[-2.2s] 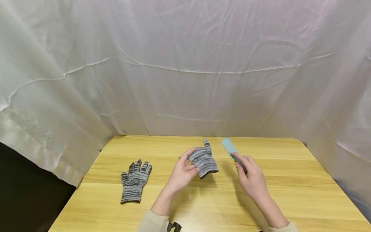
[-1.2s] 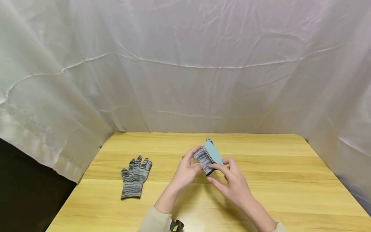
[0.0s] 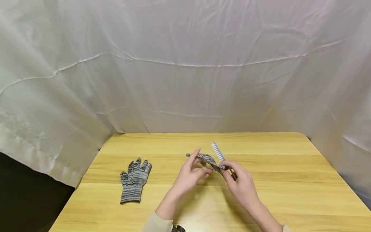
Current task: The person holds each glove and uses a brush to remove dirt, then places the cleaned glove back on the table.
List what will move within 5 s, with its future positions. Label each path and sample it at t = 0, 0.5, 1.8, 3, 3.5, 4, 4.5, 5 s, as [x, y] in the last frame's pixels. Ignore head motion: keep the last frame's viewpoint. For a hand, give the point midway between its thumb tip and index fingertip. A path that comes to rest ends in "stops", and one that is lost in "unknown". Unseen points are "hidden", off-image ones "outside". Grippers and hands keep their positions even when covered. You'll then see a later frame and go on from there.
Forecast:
gray striped knit glove: [209, 160] [215, 164] [219, 156] [212, 159] [207, 159] [202, 158] [205, 155] [205, 155]
light blue scrub brush: [222, 159] [230, 155] [237, 150] [226, 156] [227, 155] [218, 158] [212, 165] [212, 165]
left hand: [204, 158] [201, 156] [218, 165] [211, 161] [206, 158] [201, 157] stops
right hand: [222, 168] [228, 162] [237, 157] [224, 164] [231, 159] [224, 163] [215, 171] [215, 171]

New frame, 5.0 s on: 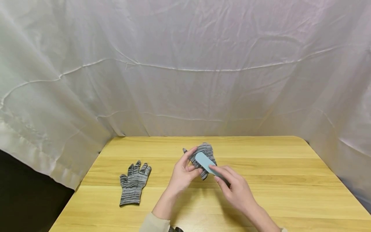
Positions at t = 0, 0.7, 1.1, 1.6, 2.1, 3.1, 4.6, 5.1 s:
light blue scrub brush: [211, 167] [214, 165] [215, 163] [223, 158] [213, 163] [211, 167] [216, 163] [218, 162]
right hand: [214, 172] [217, 170] [219, 168] [226, 163] [217, 169] [215, 172] [220, 167] [222, 166]

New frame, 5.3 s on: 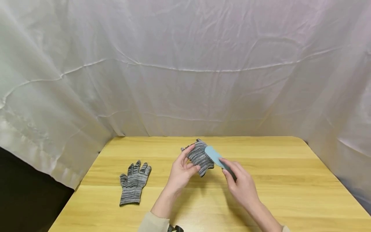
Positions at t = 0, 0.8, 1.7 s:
light blue scrub brush: [219, 160] [230, 155] hidden
right hand: [223, 165] [233, 160] unknown

